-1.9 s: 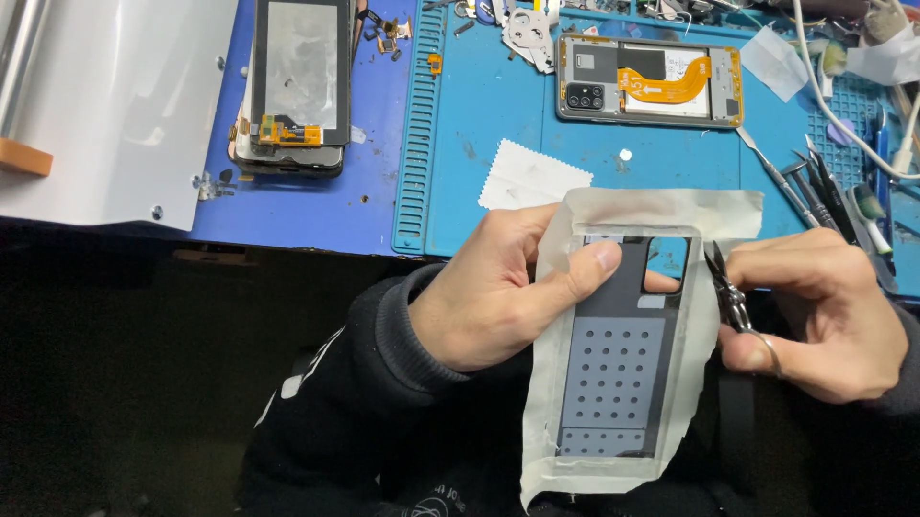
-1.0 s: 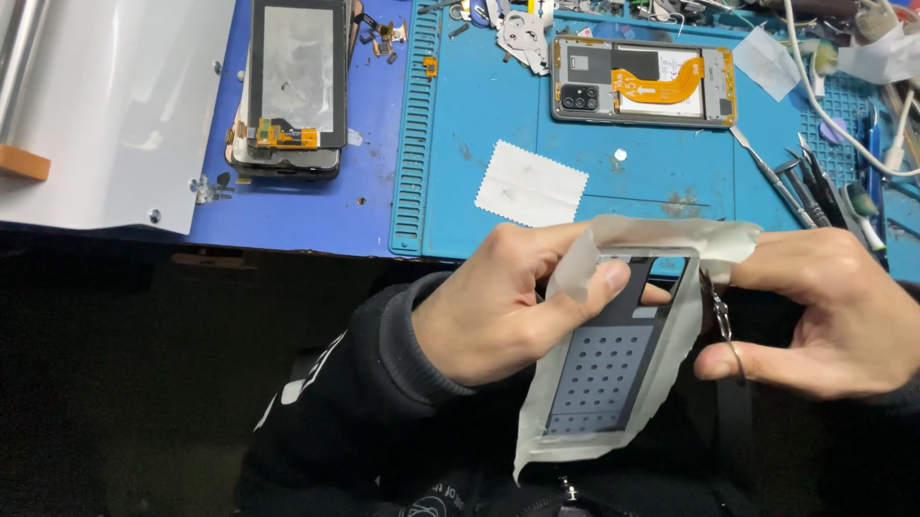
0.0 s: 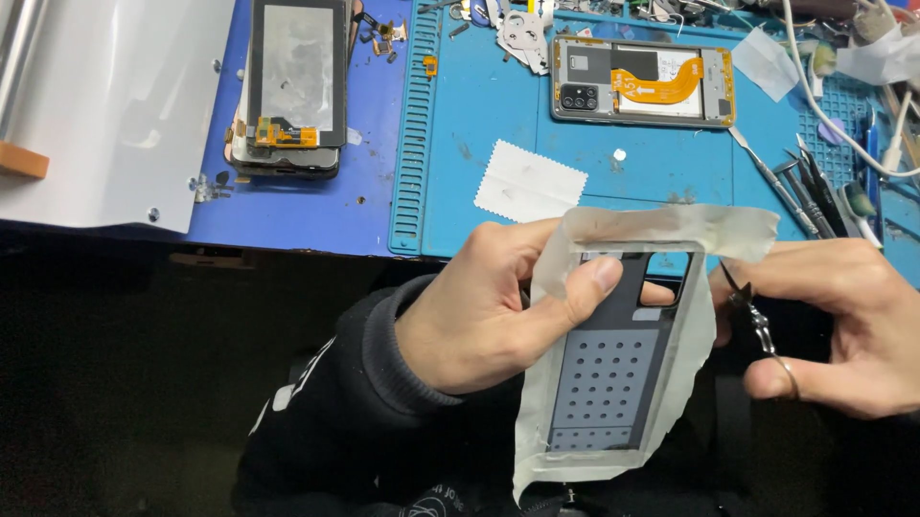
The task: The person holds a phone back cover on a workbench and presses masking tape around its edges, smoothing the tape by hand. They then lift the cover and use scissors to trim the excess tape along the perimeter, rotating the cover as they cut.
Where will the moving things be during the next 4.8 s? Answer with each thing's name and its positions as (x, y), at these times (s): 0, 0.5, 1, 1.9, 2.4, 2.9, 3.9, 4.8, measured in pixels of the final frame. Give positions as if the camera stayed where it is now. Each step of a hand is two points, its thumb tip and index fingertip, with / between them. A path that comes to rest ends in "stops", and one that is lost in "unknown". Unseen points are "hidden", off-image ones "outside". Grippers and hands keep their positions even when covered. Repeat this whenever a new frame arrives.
phone back cover edged with masking tape: (615, 353) (628, 360) (635, 355) (603, 328) (589, 325) (584, 324) (657, 211) (546, 196)
small metal scissors: (756, 319) (727, 304) (732, 291) (760, 299) (777, 323) (728, 337) (911, 140) (909, 328)
left hand: (611, 272)/(656, 232) (631, 276)/(673, 247) (630, 264)/(669, 238) (596, 254)/(633, 185) (591, 248)/(624, 217) (585, 258)/(620, 223) (551, 187)/(596, 129) (648, 248)/(663, 211)
right hand: (747, 383)/(707, 295) (712, 356)/(688, 270) (716, 347)/(710, 260) (749, 361)/(744, 323) (788, 392)/(745, 343) (732, 405)/(696, 336) (810, 180)/(850, 162) (819, 384)/(753, 302)

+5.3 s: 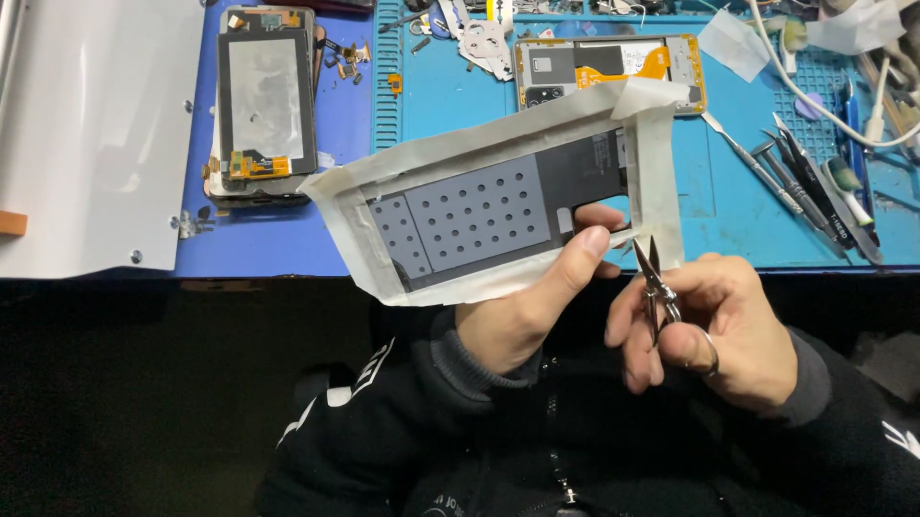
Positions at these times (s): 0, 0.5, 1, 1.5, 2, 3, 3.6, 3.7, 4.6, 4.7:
phone back cover edged with masking tape: (503, 207) (515, 209) (521, 213) (525, 211) (542, 212) (544, 210) (549, 211) (552, 211) (571, 224) (567, 222)
small metal scissors: (658, 293) (661, 274) (676, 269) (683, 264) (702, 281) (700, 264) (705, 267) (704, 269) (726, 249) (726, 243)
left hand: (595, 238)/(603, 203) (606, 248)/(620, 226) (600, 257)/(624, 223) (604, 259)/(632, 232) (610, 272)/(642, 247) (609, 271)/(642, 240) (606, 273)/(631, 251) (611, 274)/(641, 255) (632, 291)/(660, 277) (629, 286)/(659, 273)
right hand: (675, 347)/(622, 338) (639, 315)/(620, 299) (655, 315)/(633, 290) (652, 324)/(652, 296) (689, 340)/(654, 277) (655, 326)/(661, 261) (654, 321)/(665, 258) (657, 323)/(665, 251) (671, 307)/(682, 242) (673, 298)/(692, 242)

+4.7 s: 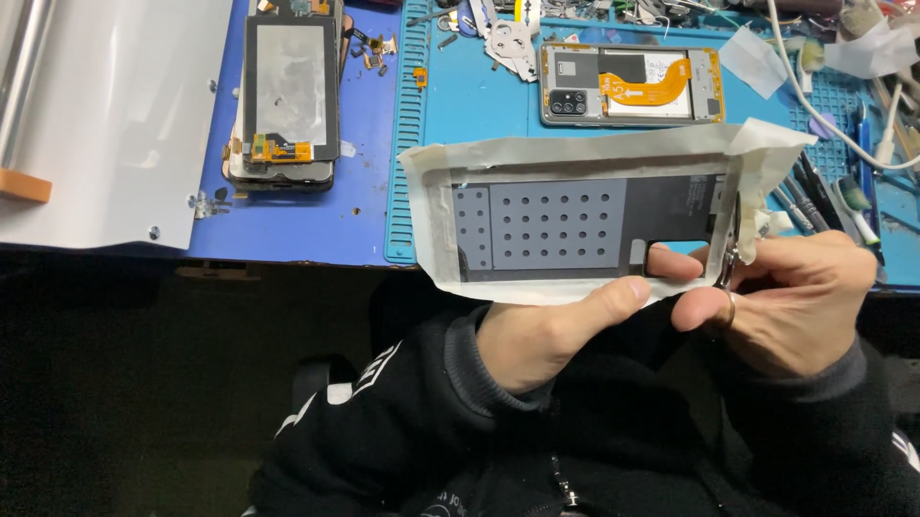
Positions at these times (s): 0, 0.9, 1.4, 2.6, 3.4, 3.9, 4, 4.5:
small metal scissors: (730, 256) (751, 250) (750, 254) (749, 304) (758, 281) (765, 263) (766, 265) (773, 266)
left hand: (641, 292)/(670, 280) (639, 302)/(655, 287) (625, 305)/(665, 295) (592, 296)/(635, 290) (591, 298)/(636, 299) (595, 301)/(643, 289) (594, 300)/(641, 281) (592, 301)/(635, 299)
right hand: (678, 307)/(695, 254) (686, 297)/(714, 269) (713, 310)/(720, 267) (751, 386)/(730, 328) (763, 358)/(738, 306) (754, 336)/(732, 277) (746, 336)/(728, 273) (738, 324)/(771, 303)

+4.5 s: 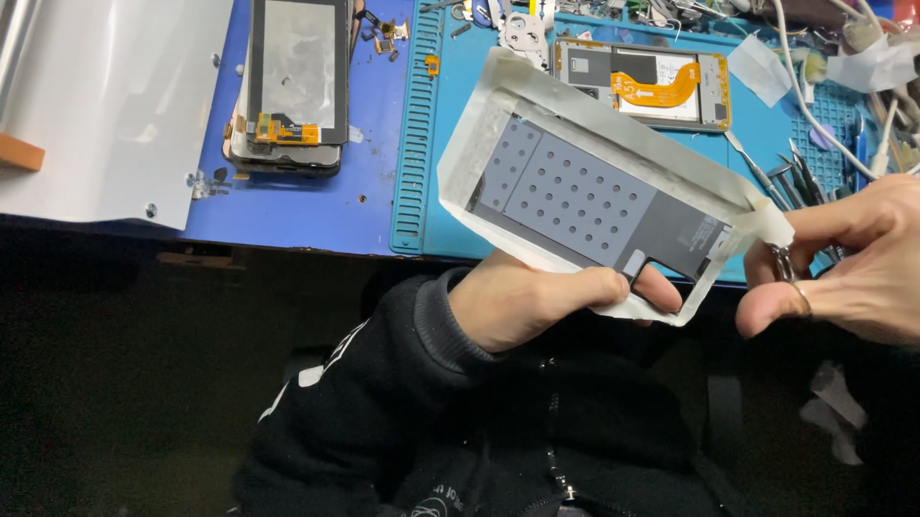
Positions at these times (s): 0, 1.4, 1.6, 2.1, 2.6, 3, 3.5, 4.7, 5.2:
phone back cover edged with masking tape: (597, 210) (635, 187) (638, 178) (589, 150) (593, 160) (606, 176) (607, 178) (598, 170) (614, 185)
small metal scissors: (782, 263) (800, 270) (790, 263) (826, 341) (735, 260) (733, 264) (745, 259) (818, 324) (739, 274)
left hand: (614, 289)/(657, 288) (646, 259)/(655, 306) (642, 242)/(651, 286) (622, 221)/(625, 242) (624, 231)/(625, 264) (629, 241)/(639, 272) (635, 244)/(639, 287) (625, 243)/(626, 272) (636, 257)/(641, 281)
right hand: (745, 319)/(777, 299) (747, 312)/(745, 221) (755, 290)/(761, 206) (872, 440)/(775, 367) (730, 326)/(713, 292) (707, 326)/(719, 276) (696, 314)/(743, 279) (852, 417)/(770, 346) (723, 337)/(720, 294)

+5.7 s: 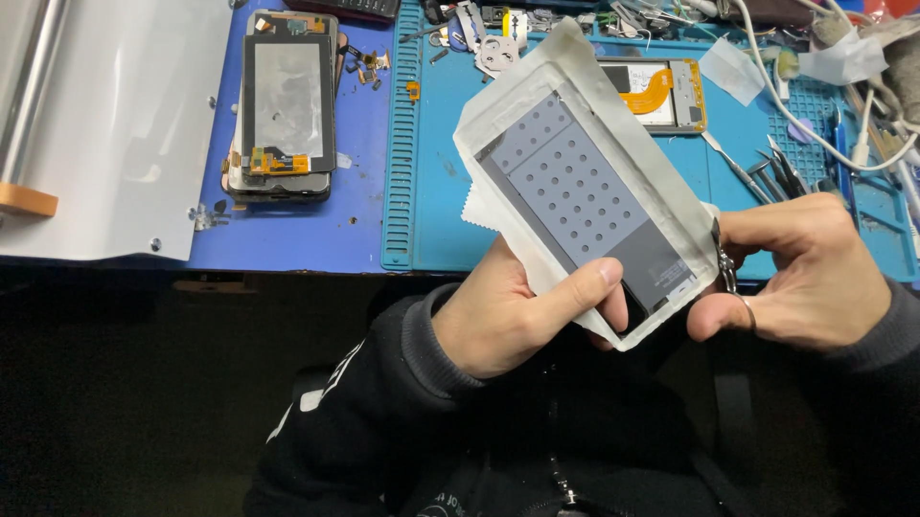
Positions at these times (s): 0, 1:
right hand: (697, 328)/(676, 235) (698, 309)/(706, 230)

